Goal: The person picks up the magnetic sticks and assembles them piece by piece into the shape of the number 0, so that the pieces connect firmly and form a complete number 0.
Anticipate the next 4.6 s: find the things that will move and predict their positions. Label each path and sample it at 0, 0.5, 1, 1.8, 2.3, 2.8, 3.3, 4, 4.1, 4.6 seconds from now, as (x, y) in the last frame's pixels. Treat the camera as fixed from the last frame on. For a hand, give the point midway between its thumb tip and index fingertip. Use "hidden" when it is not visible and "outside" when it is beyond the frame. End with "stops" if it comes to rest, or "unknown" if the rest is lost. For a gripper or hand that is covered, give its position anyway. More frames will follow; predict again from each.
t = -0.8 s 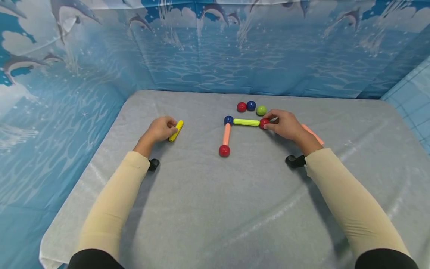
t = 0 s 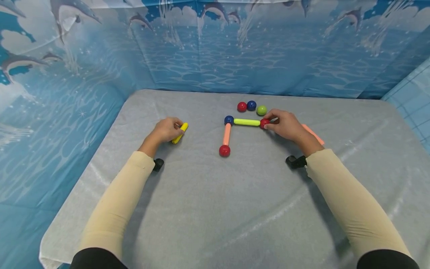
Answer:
yellow magnetic stick: (180, 133) (183, 135) (186, 139) (217, 166) (220, 169) stops
left hand: (190, 128) (192, 131) (195, 134) (226, 157) (228, 160) (230, 160) (230, 161) (226, 146) (229, 147) (233, 149)

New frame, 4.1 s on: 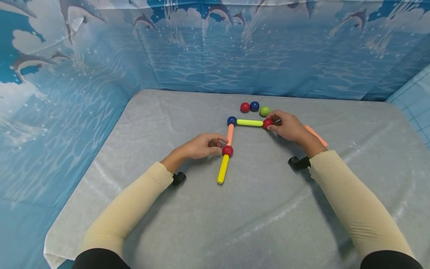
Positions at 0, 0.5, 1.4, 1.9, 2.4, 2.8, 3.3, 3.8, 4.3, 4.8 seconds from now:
red magnetic ball: (245, 108) (245, 108) (245, 108) (245, 108) (244, 109) (244, 102) (248, 148) (241, 176) (232, 186) (227, 187)
right hand: (274, 123) (274, 123) (273, 108) (254, 105) (249, 108) (250, 105) (252, 150) (246, 177) (238, 188) (235, 189)

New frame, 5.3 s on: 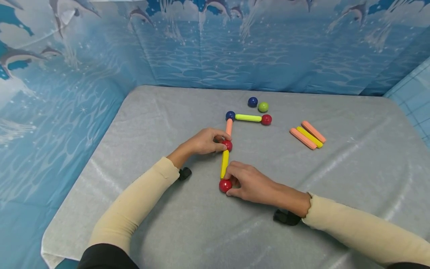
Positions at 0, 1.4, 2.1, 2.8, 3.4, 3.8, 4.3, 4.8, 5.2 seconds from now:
yellow magnetic stick: (224, 164) (227, 156) stops
red magnetic ball: (225, 185) (226, 176) stops
salmon pink magnetic stick: (303, 138) (303, 138) (303, 138) (303, 138) (303, 138) (302, 140) (294, 147) (286, 152) (269, 167)
left hand: (236, 144) (237, 138) (237, 136) (233, 172) (235, 179) stops
right hand: (233, 189) (232, 179) (235, 177) (297, 139) (306, 137) (301, 139) (295, 148) (287, 153) (269, 169)

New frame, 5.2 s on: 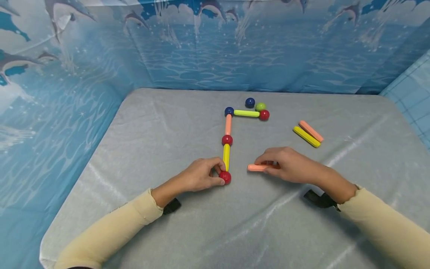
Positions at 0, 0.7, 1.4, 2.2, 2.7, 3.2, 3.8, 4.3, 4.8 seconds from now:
salmon pink magnetic stick: (263, 168) (252, 178) stops
lime green magnetic ball: (261, 107) (261, 107) (261, 107) (261, 107) (261, 107) (261, 107) (260, 107) (267, 103) (276, 115)
right hand: (265, 169) (253, 179) (249, 179) (249, 177) (267, 123) (268, 103) (264, 105) (271, 101) (280, 114)

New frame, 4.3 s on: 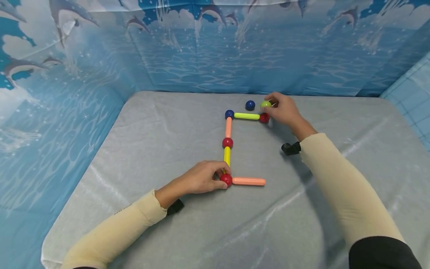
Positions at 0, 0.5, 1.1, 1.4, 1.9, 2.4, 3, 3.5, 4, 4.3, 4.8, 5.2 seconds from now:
lime green magnetic ball: (266, 105) (276, 117) (279, 141) (282, 156) (279, 177) (274, 181) (272, 183) stops
right hand: (270, 103) (280, 116) (284, 142) (288, 157) (285, 179) (279, 184) (277, 186) stops

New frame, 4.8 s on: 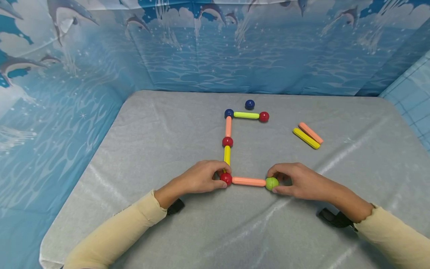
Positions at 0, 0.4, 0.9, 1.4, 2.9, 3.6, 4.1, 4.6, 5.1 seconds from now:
yellow magnetic stick: (306, 138) (306, 138) (306, 138) (306, 138) (305, 137) (302, 140) (298, 140) (291, 141) (275, 150)
right hand: (276, 186) (276, 186) (276, 185) (276, 183) (311, 138) (306, 138) (300, 136) (292, 134) (280, 142)

